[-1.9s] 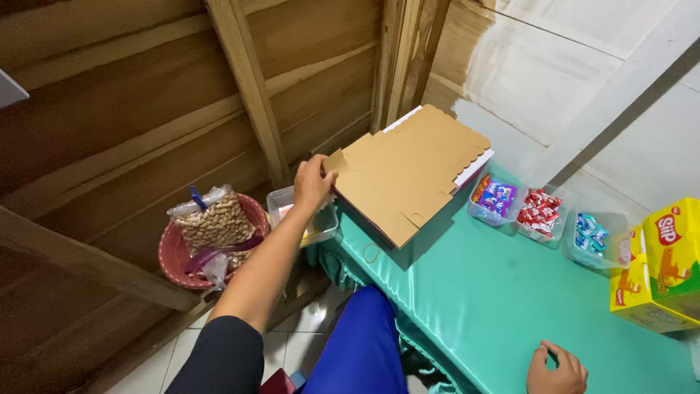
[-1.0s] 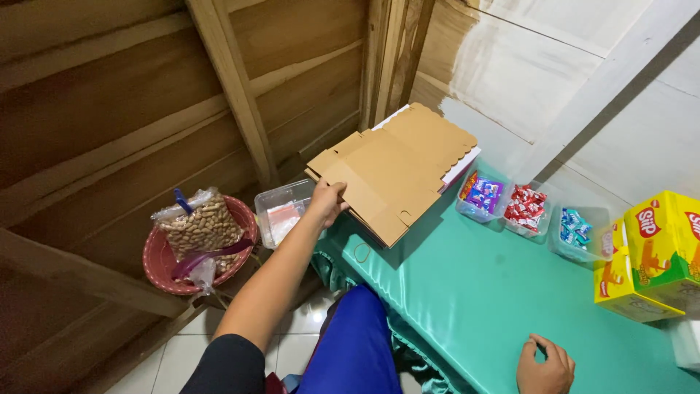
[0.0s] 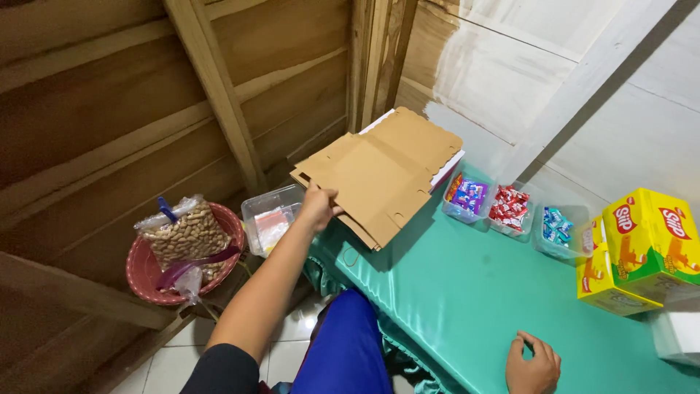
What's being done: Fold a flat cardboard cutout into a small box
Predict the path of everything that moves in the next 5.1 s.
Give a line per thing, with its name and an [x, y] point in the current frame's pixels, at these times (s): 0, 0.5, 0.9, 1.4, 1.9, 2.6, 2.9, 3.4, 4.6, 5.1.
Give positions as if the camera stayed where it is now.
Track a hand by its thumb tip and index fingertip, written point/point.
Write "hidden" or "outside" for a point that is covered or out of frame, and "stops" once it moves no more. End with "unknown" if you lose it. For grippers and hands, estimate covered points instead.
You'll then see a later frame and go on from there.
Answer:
flat brown cardboard box cutout: [382, 174] [378, 174] [382, 177] [396, 182] [495, 248] [551, 372] [556, 364] [544, 362] [553, 364] [547, 366]
left hand: [335, 194]/[329, 179] [324, 194]/[325, 176] [331, 201]/[326, 190] [355, 213]/[350, 198] [400, 249]/[396, 230] [489, 303]/[490, 275] [518, 359]/[528, 333] [498, 352]/[505, 329] [476, 335]/[484, 316] [481, 334]/[489, 318]
right hand: [521, 343]/[521, 338] [524, 345]/[523, 339] [524, 343]/[523, 337] [523, 343]/[523, 338] [527, 343]/[532, 347] outside [544, 377]/[561, 362] [518, 371]/[538, 358] outside outside

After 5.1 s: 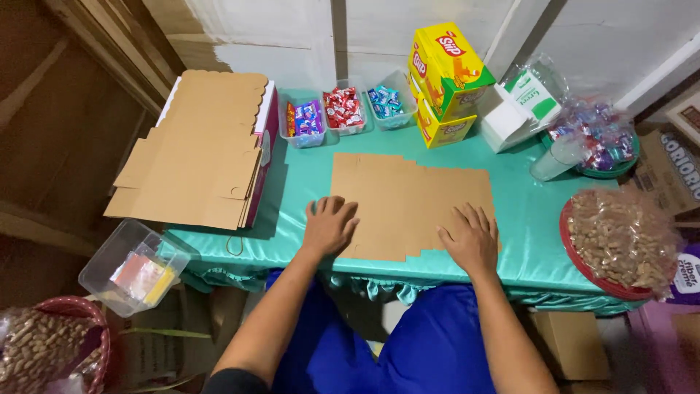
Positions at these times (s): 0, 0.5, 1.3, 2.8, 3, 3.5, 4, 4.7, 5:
left hand: [355, 221]/[356, 204] [364, 191]/[355, 166] [361, 196]/[355, 176] [322, 167]/[302, 141] [351, 177]/[347, 158] [382, 211]/[375, 190] [363, 216]/[355, 195] [314, 235]/[326, 219] [317, 232]/[325, 214]
right hand: [439, 230]/[454, 210] [438, 228]/[453, 210] [439, 228]/[454, 210] [486, 171]/[480, 165] [451, 171]/[449, 156] [386, 207]/[392, 188] [433, 212]/[447, 193] [392, 234]/[389, 224] [330, 264]/[331, 230]

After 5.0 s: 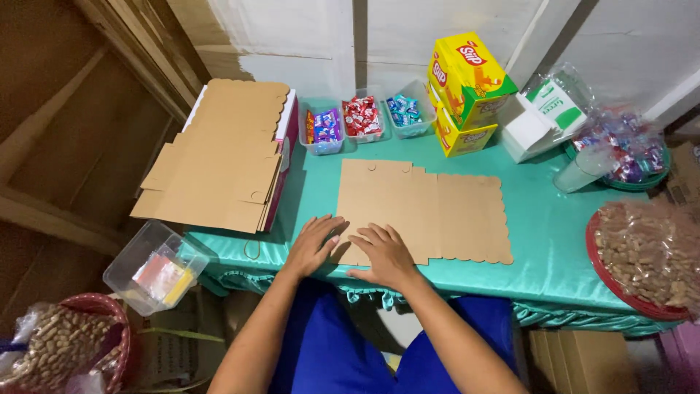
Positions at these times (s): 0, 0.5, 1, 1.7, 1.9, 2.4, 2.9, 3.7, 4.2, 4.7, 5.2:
flat brown cardboard box cutout: [421, 216] [420, 214] [420, 214] [418, 213] [420, 214] [421, 216] [421, 216] [423, 213] [424, 213] [412, 211] [401, 209]
left hand: [337, 239]/[345, 221] [333, 232]/[340, 217] [338, 234]/[332, 209] [341, 235]/[345, 231] [344, 234]/[346, 230] [348, 237]/[355, 233] [374, 273]/[376, 240] [368, 232]/[374, 225] [372, 235]/[377, 229] [362, 236]/[367, 229] [384, 242]/[394, 239]
right hand: [349, 272]/[351, 237] [357, 237]/[354, 232] [358, 226]/[357, 215] [352, 236]/[351, 238] [360, 241]/[358, 237] [402, 261]/[402, 246] [399, 264]/[402, 245] [404, 232]/[399, 229] [379, 236]/[381, 240] [428, 244]/[428, 241] [416, 263]/[415, 247]

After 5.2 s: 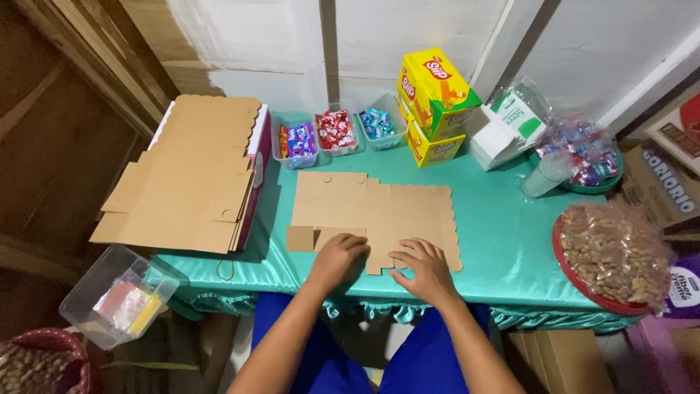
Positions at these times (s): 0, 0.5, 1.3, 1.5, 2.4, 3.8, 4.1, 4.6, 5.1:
left hand: [360, 254]/[370, 250] [361, 264]/[373, 253] [366, 248]/[367, 245] [366, 248]/[370, 245] [384, 251]/[390, 250] [395, 248]/[394, 247] [397, 247]/[397, 244] [438, 253]/[440, 252] [438, 255]/[441, 250]
right hand: [392, 273]/[392, 257] [395, 254]/[395, 253] [373, 247]/[373, 246] [382, 249]/[381, 246] [431, 268]/[430, 253] [411, 250]/[411, 251] [436, 253]/[437, 251] [449, 262]/[444, 255] [458, 255]/[452, 250]

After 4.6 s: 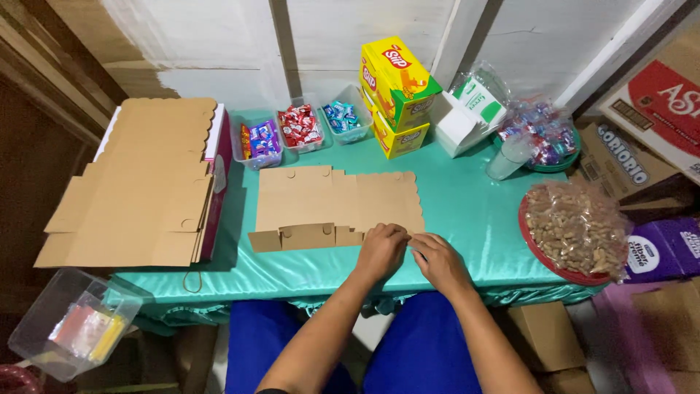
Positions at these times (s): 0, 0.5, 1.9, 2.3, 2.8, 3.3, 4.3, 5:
flat brown cardboard box cutout: [339, 208] [338, 208] [335, 206] [359, 211] [370, 218] stops
left hand: [405, 243]/[407, 242] [405, 245]/[408, 240] [387, 241]/[389, 239] [338, 221]/[348, 216] [297, 222]/[304, 217] [303, 229]/[304, 219] [304, 227]/[295, 213] [302, 227]/[299, 206]
right hand: [416, 252]/[410, 245] [423, 244]/[417, 240] [358, 215]/[358, 194] [386, 228]/[380, 206] [398, 233]/[394, 210] [338, 205]/[343, 190] [305, 195]/[305, 196] [304, 223]/[303, 206]

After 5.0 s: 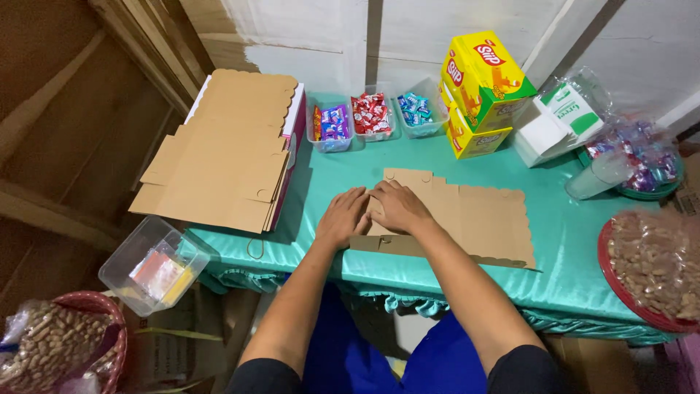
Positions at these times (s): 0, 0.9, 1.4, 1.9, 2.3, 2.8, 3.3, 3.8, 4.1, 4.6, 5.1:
flat brown cardboard box cutout: [442, 221] [442, 220] [445, 221] [446, 222] [446, 222] [447, 224] [446, 223] [448, 223] [444, 224] [427, 223] [426, 224]
left hand: [368, 216]/[367, 195] [369, 214]/[367, 194] [374, 202]/[377, 195] [387, 194]/[386, 182] [386, 187]/[386, 184] [387, 193]/[389, 195] [393, 208]/[395, 198] [394, 208]/[397, 200] [392, 207]/[394, 199] [378, 219]/[386, 211] [417, 179]/[421, 174]
right hand: [371, 212]/[371, 195] [405, 206]/[403, 196] [434, 201]/[438, 186] [435, 197]/[437, 191] [438, 197]/[439, 194] [448, 201]/[437, 199] [427, 208]/[425, 198] [413, 203]/[407, 198] [453, 203]/[447, 202] [448, 210]/[451, 193] [443, 204]/[447, 190]

